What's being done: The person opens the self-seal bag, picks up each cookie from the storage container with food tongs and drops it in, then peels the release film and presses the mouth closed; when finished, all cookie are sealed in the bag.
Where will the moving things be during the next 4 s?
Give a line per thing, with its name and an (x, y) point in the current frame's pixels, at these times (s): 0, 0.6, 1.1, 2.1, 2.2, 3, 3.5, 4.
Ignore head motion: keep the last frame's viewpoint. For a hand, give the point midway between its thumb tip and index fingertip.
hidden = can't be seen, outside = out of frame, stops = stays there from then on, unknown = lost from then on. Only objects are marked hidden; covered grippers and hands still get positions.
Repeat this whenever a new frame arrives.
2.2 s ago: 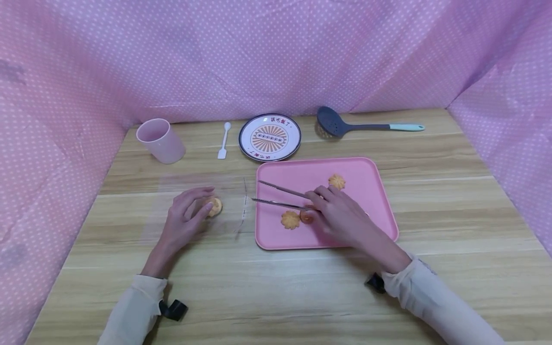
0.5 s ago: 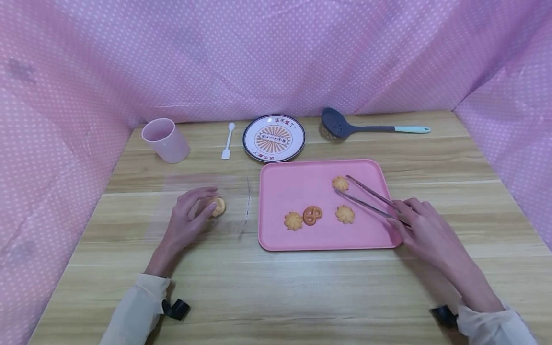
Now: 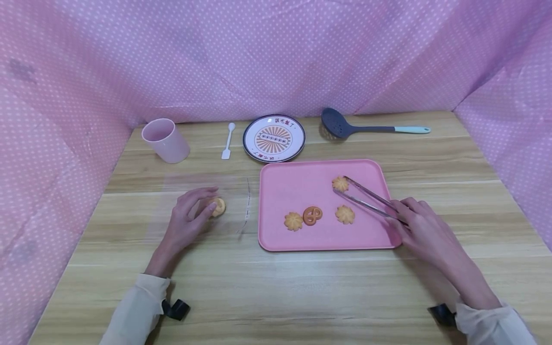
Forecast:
metal food tongs: (375, 204) (374, 204) (371, 203) (367, 201) (366, 201) (334, 200) (306, 205) (280, 210)
flower-shaped cookie: (341, 183) (339, 184) (336, 184) (332, 185) (330, 185) (299, 188) (268, 197) (241, 206)
right hand: (392, 214) (391, 214) (389, 214) (382, 212) (382, 212) (350, 210) (319, 212) (291, 215)

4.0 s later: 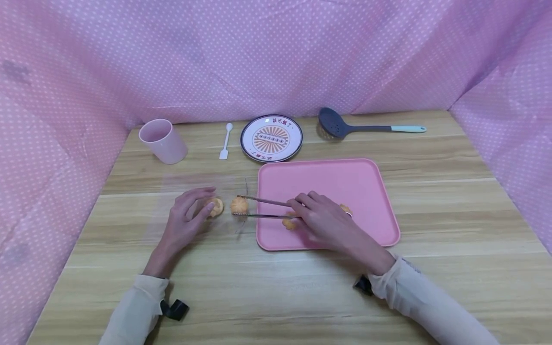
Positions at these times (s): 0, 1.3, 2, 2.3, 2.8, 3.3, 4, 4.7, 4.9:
metal food tongs: (278, 210) (258, 211) (305, 214) (322, 218) (329, 222) (330, 223) (327, 222) (311, 212) (305, 210)
flower-shaped cookie: (239, 206) (213, 221) stops
flower-shaped cookie: (290, 222) (290, 222) (290, 222) (290, 222) (290, 222) (292, 220) (289, 219) (272, 208) (266, 207)
right hand: (289, 214) (270, 213) (319, 219) (336, 223) (342, 229) (342, 230) (341, 227) (326, 216) (319, 213)

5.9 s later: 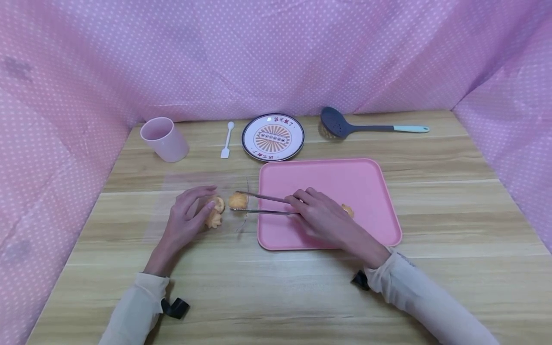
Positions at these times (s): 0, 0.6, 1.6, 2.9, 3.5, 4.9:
metal food tongs: (278, 206) (265, 202) (262, 203) (265, 204) (298, 205) (350, 222)
flower-shaped cookie: (239, 201) (226, 195) (228, 193) (231, 188) stops
right hand: (285, 210) (271, 206) (269, 207) (271, 208) (310, 211) (367, 231)

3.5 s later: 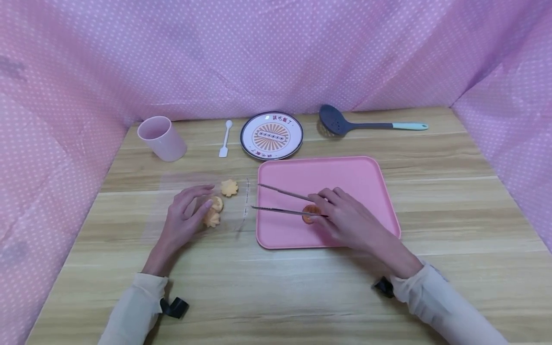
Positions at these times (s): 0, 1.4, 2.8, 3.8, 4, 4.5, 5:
metal food tongs: (297, 204) (349, 220) (339, 216) (307, 205) (297, 206) (275, 204) (264, 203)
brown pretzel-shaped cookie: (310, 214) (311, 213) (299, 210) (267, 201) (256, 203) (235, 201) (227, 199)
right hand: (309, 209) (366, 229) (354, 224) (318, 210) (307, 211) (283, 210) (272, 209)

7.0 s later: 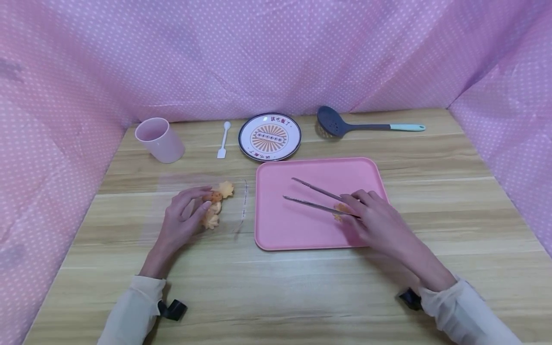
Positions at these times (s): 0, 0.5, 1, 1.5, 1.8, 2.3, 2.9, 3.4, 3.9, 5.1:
metal food tongs: (328, 201) (354, 206) (370, 213) (383, 221) (385, 224) (384, 226) (376, 222) (364, 215) (340, 205) (296, 201)
flower-shaped cookie: (341, 212) (341, 212) (341, 212) (341, 212) (341, 212) (342, 214) (334, 211) (322, 205) (298, 198) (254, 199)
right hand: (342, 210) (372, 216) (388, 223) (401, 231) (404, 235) (400, 236) (392, 231) (382, 223) (355, 212) (308, 205)

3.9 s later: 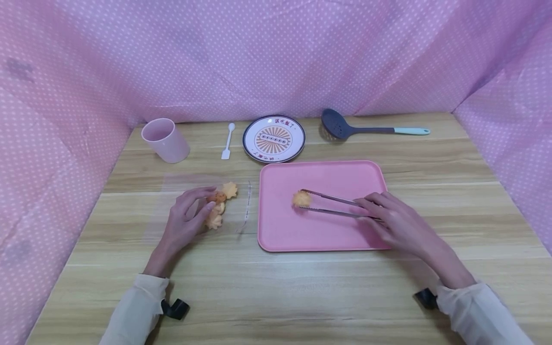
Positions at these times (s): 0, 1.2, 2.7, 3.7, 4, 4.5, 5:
metal food tongs: (343, 207) (299, 202) (257, 202) (272, 203) (301, 198) (357, 191) (411, 189)
flower-shaped cookie: (302, 199) (258, 200) (218, 202) (208, 201) stops
right hand: (359, 214) (312, 206) (268, 205) (282, 205) (313, 203) (368, 199) (419, 204)

